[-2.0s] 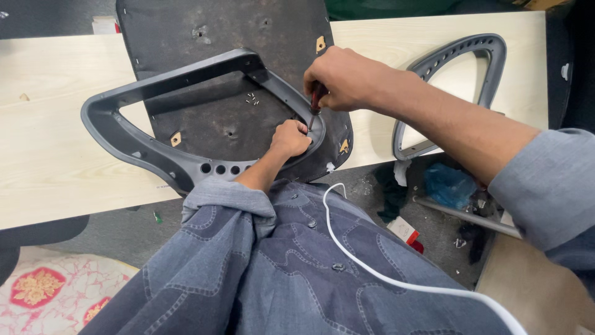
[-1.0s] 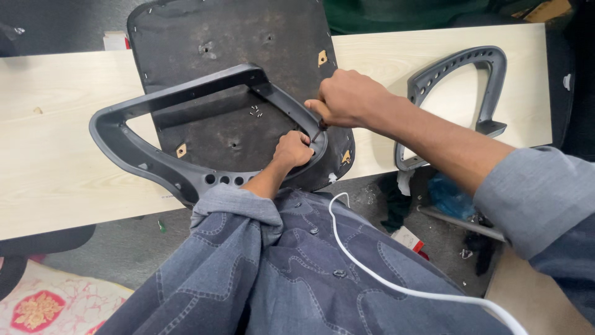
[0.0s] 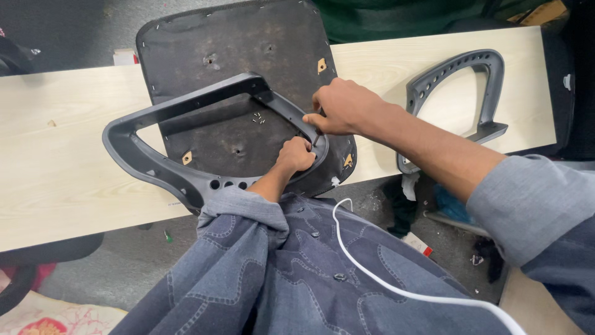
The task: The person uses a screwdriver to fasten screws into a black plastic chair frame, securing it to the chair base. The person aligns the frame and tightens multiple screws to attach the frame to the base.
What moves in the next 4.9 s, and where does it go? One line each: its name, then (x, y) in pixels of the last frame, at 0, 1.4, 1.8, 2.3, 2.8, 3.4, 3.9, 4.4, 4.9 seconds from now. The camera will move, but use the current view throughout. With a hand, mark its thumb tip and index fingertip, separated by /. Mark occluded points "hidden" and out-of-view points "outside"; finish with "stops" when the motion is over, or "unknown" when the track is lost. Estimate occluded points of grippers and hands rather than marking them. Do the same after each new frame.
right hand: (308, 122)/(320, 113) (320, 138)/(323, 119) (322, 130)/(324, 123) (331, 136)/(319, 124) (316, 127)/(336, 129) (324, 139)/(316, 131) (322, 135)/(327, 128) (333, 135)/(331, 133) (327, 136)/(312, 131)

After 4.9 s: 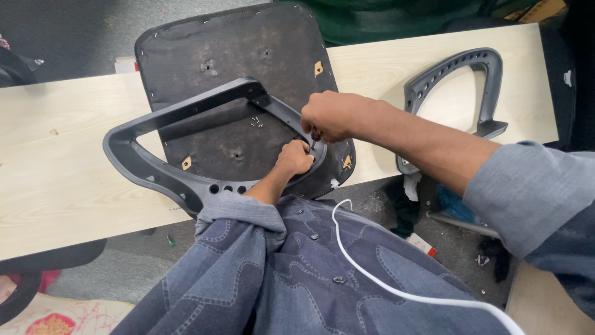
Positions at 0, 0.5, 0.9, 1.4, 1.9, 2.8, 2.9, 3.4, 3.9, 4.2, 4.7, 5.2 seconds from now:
right hand: (325, 137)/(310, 133) (316, 132)/(328, 137) (326, 138)/(310, 133) (320, 129)/(322, 133) (322, 138)/(314, 133) (327, 138)/(323, 133) (324, 134)/(328, 136) (329, 142)/(317, 131) (320, 129)/(331, 136) (321, 143)/(310, 131) (310, 136)/(326, 129) (324, 138)/(323, 136)

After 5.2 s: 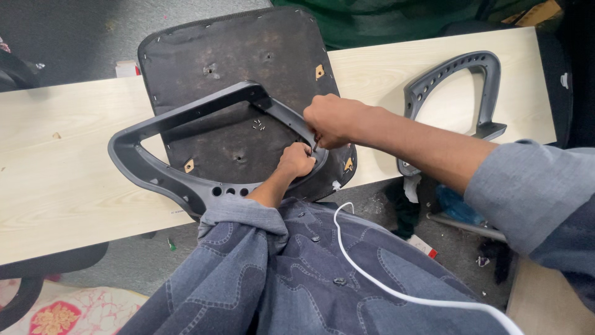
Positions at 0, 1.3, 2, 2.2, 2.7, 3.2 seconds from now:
right hand: (325, 140)/(324, 138) (322, 142)/(332, 140) (315, 147)/(331, 144) (316, 151)/(326, 132) (315, 142)/(330, 142) (320, 142)/(326, 130)

